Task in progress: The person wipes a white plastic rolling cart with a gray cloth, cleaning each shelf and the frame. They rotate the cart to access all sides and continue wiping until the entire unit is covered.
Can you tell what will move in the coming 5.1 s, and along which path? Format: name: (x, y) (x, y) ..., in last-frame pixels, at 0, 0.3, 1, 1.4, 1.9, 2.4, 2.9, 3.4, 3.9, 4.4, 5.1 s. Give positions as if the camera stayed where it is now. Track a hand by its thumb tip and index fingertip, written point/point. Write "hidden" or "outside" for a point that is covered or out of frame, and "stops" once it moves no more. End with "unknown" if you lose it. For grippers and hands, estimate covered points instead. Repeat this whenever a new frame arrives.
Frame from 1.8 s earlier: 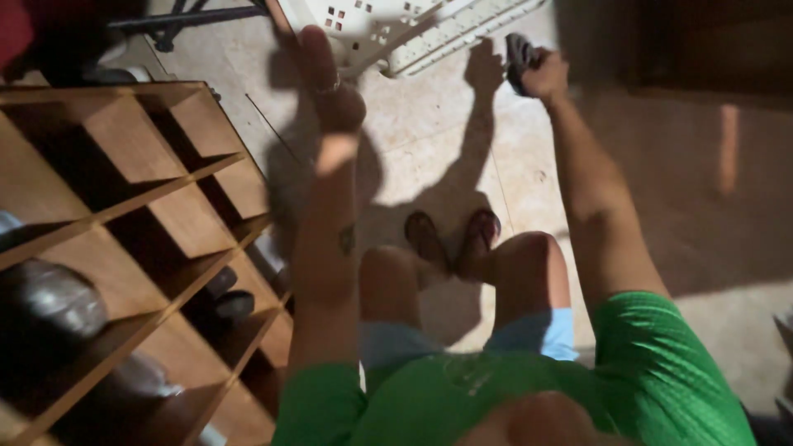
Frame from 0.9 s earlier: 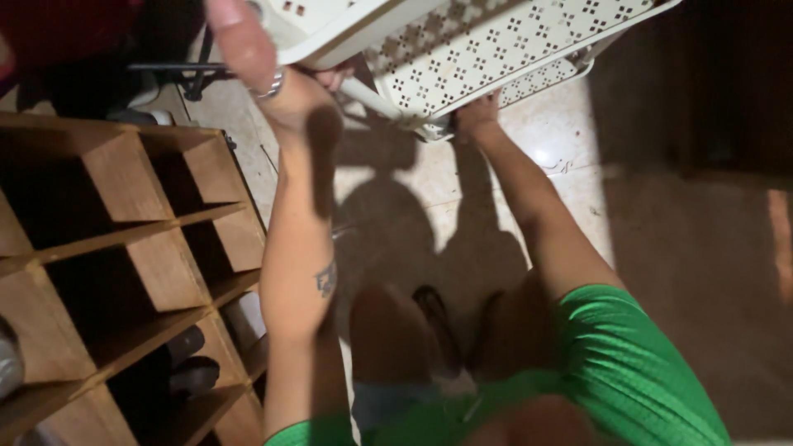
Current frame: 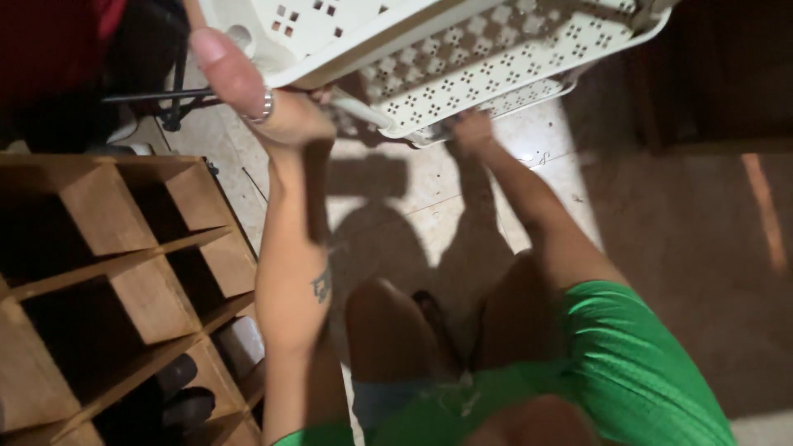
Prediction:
white plastic rolling cart: (434, 50) (425, 44) (356, 31) (387, 35) (406, 15) (417, 19) (550, 93) (550, 93) (550, 93) (504, 66) (499, 72)
gray cloth: (444, 126) (513, 113) (557, 186) (535, 207) (541, 186) (546, 195) (527, 238) (583, 270) (551, 214) (548, 151) (588, 193)
left hand: (212, 68)/outside (216, 106)/(214, 0) (132, 127)/(117, 29) (189, 97)/(201, 2) (171, 65)/outside (222, 96)/outside (474, 189)/(462, 164) (587, 256)/(580, 242) (558, 178)/(561, 166) (497, 154)/(500, 139) (488, 163)/(496, 146)
right hand: (451, 142)/(443, 119) (523, 115)/(513, 101) (552, 188)/(562, 170) (539, 189)/(553, 191) (547, 169)/(561, 162) (547, 183)/(561, 177) (534, 223)/(534, 221) (589, 238)/(590, 239) (554, 192)/(554, 187) (573, 129)/(581, 129) (620, 188)/(603, 180)

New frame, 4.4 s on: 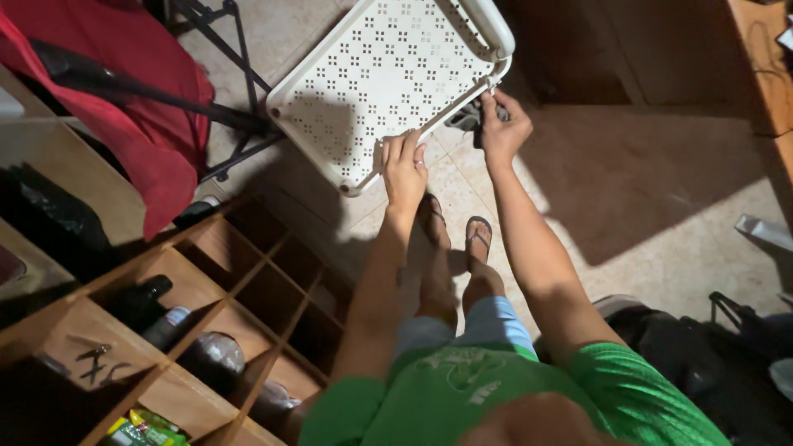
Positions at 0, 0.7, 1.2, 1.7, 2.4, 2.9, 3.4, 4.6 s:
white plastic rolling cart: (387, 84) (387, 85) (425, 66) (425, 60) (431, 59) (414, 82) (410, 102) (417, 106)
gray cloth: (471, 120) (520, 149) (506, 56) (491, 58) (586, 60) (528, 11) (473, 8) (497, 11)
left hand: (421, 145)/(418, 130) (417, 153)/(417, 135) (475, 110)/(475, 100) (473, 101)/(474, 91) (506, 100)/(493, 76) (524, 112)/(523, 99) (520, 131)/(520, 124) (522, 137)/(520, 130)
right hand: (488, 92)/(496, 89) (548, 137)/(531, 131) (513, 101)/(500, 73) (516, 88)/(500, 68) (568, 82)/(590, 45) (523, 50)/(519, 18) (495, 14)/outside outside

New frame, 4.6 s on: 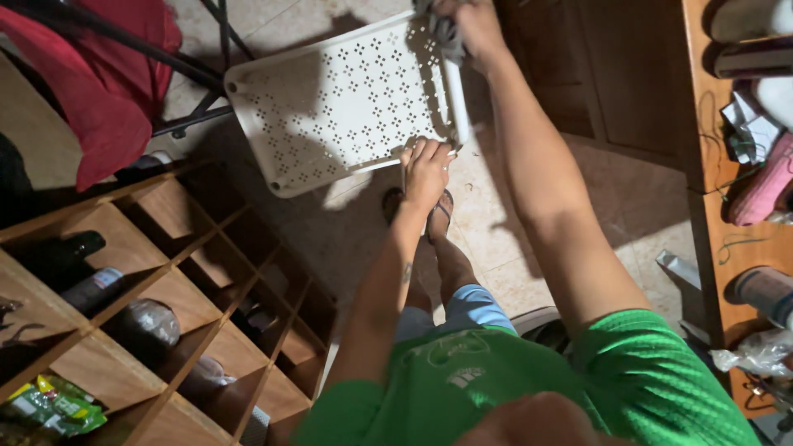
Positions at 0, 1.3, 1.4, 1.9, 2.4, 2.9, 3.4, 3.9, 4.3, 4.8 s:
white plastic rolling cart: (347, 105) (344, 90) (345, 90) (343, 99) (353, 87) (373, 86) (384, 74) (374, 79) (373, 78) (401, 79)
gray cloth: (444, 27) (477, 122) (479, 123) (490, 166) (451, 138) (426, 139) (332, 168) (420, 132) (315, 187) (438, 39)
left hand: (450, 159)/(449, 152) (451, 147)/(451, 137) (451, 146)/(452, 136) (410, 157)/(401, 128) (267, 152)/(252, 146) (286, 153)/(294, 150) (284, 141)/(290, 132) (278, 143)/(288, 133) (277, 146)/(282, 134) (308, 140)/(315, 131)
right hand: (439, 10)/(439, 10) (478, 134)/(463, 113) (474, 136)/(470, 112) (484, 165)/(486, 149) (453, 158)/(449, 127) (418, 169)/(427, 135) (345, 196)/(338, 161) (404, 163)/(420, 122) (334, 210)/(310, 179) (414, 60)/(444, 19)

